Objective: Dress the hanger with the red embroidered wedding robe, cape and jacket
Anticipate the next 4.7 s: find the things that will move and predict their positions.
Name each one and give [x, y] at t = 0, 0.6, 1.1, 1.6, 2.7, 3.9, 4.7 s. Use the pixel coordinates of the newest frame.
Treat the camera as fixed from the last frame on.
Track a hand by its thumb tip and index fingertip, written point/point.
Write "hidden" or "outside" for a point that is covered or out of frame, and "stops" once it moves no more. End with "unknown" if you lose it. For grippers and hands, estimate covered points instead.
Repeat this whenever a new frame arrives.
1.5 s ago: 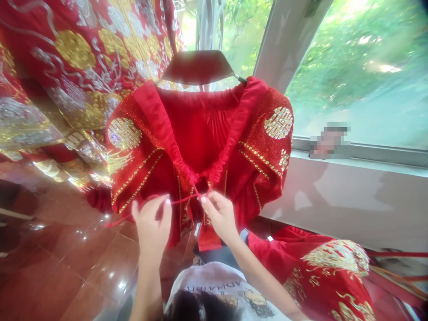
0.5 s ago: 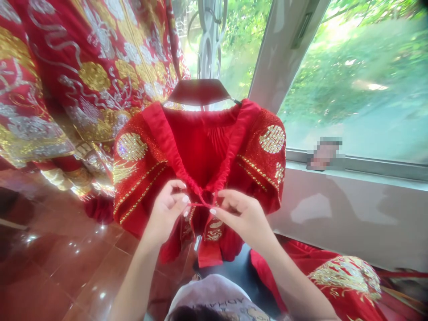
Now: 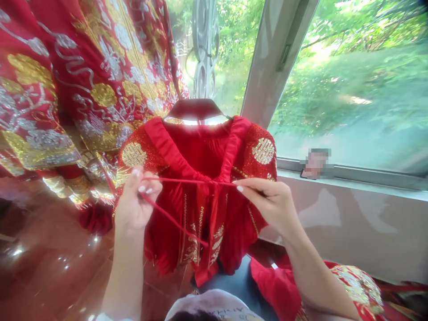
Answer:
left hand: [145, 170]/[137, 176] [165, 176]/[166, 175] [194, 171]/[191, 166] [199, 169]/[194, 169] [173, 155]/[173, 157] [191, 151]/[192, 152] [185, 151]/[184, 153]
right hand: [239, 186]/[232, 186] [218, 178]/[217, 178] [204, 167]/[207, 168] [207, 167]/[210, 164] [227, 156]/[222, 147] [198, 147]/[190, 128] [211, 148]/[207, 132]

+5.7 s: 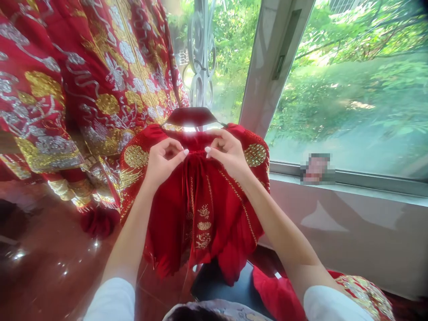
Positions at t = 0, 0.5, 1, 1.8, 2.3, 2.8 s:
red drawstring skirt with gold trim: [197, 198] [197, 199] [196, 198] [195, 202] [200, 198] [206, 196]
left hand: [187, 151]/[181, 152] [185, 149]/[180, 149] [181, 150]/[178, 150] [160, 140]/[157, 133] [151, 140]/[151, 136] [150, 138]/[153, 141]
right hand: [204, 147]/[206, 135] [208, 146]/[207, 139] [212, 143]/[210, 145] [245, 131]/[240, 126] [250, 126]/[261, 141] [258, 128]/[251, 131]

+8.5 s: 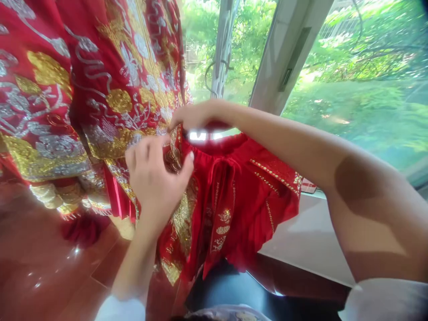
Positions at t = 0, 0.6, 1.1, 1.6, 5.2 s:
red drawstring skirt with gold trim: [229, 203] [229, 203] [233, 212] [233, 218] [241, 211]
red jacket with gold phoenix embroidery: [175, 201] [168, 206] [168, 207] [169, 202] [165, 158]
left hand: [189, 158]/[174, 146] [186, 139]/[180, 141] [191, 135]/[183, 143] [192, 135]/[192, 130] [237, 120]/[238, 119]
right hand: [185, 127]/[177, 134] [181, 132]/[181, 129] [230, 144]/[217, 143] [213, 138]/[215, 144] [253, 142]/[252, 141]

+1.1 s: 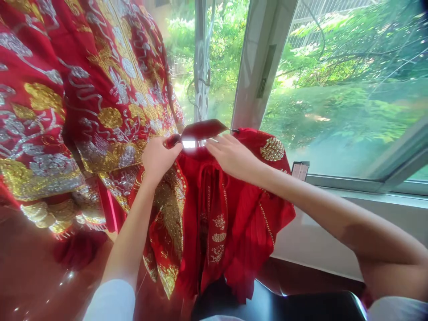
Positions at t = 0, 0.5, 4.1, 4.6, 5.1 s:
red jacket with gold phoenix embroidery: [162, 214] [163, 209] [157, 167] stops
left hand: [179, 145]/[173, 151] [181, 144]/[180, 140] [220, 128]/[222, 127] [222, 119]/[225, 116] [221, 116]/[226, 114]
right hand: [215, 150]/[204, 150] [200, 145]/[203, 151] [237, 146]/[236, 145] [248, 147]/[244, 146] [253, 148]/[251, 144]

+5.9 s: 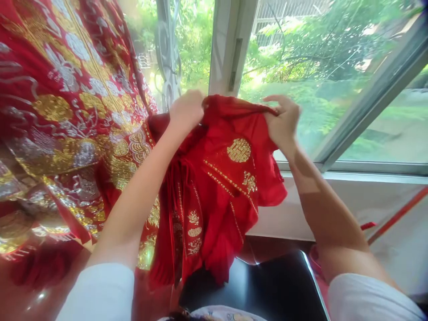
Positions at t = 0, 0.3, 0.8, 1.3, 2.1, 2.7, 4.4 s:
red drawstring skirt with gold trim: [204, 205] [205, 208] [182, 233] stops
red jacket with gold phoenix embroidery: [214, 120] [185, 142] [162, 180] [172, 188] [181, 189] [178, 181] [179, 180]
left hand: [202, 101]/[212, 95] [230, 142]/[234, 133] unknown
right hand: [259, 114]/[255, 107] [263, 120]/[257, 111] [241, 189]/[223, 164] [195, 125]/[190, 123] [220, 140]/[218, 144] [191, 196]/[194, 179] [176, 201]/[179, 181]

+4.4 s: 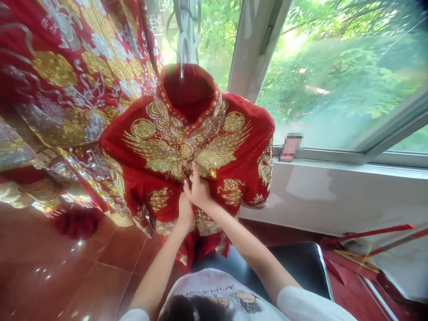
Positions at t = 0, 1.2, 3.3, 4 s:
right hand: [185, 181]/[189, 161] [205, 235]/[205, 227] [204, 236]/[206, 225] [201, 231]/[205, 220]

